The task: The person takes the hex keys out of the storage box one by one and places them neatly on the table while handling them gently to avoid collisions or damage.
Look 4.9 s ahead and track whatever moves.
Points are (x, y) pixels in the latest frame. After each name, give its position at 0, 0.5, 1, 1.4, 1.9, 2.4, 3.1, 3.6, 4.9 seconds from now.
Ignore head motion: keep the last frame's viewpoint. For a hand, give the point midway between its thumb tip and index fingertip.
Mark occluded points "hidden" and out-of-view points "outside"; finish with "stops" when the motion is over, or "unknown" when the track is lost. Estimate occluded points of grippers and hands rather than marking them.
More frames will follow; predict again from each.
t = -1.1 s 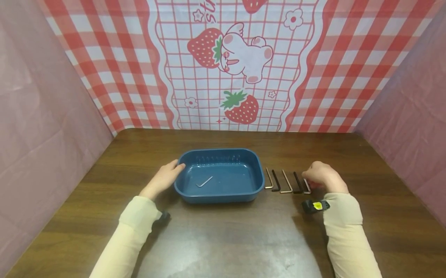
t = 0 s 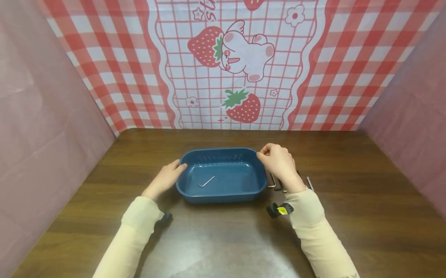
small silver hex key: (207, 181) (207, 181) (207, 181) hidden hidden hidden (204, 178) (207, 176) (234, 162)
right hand: (264, 154) (233, 165) (215, 176) (210, 181) (209, 182) (211, 182) (211, 182) (215, 182) (244, 169)

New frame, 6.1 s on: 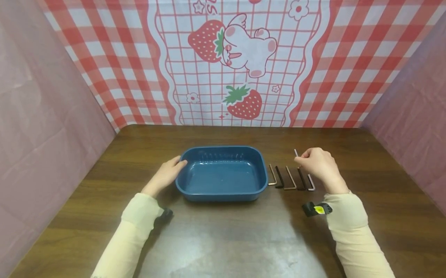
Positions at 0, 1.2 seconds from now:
small silver hex key: (297, 154) (320, 180)
right hand: (302, 162) (326, 185)

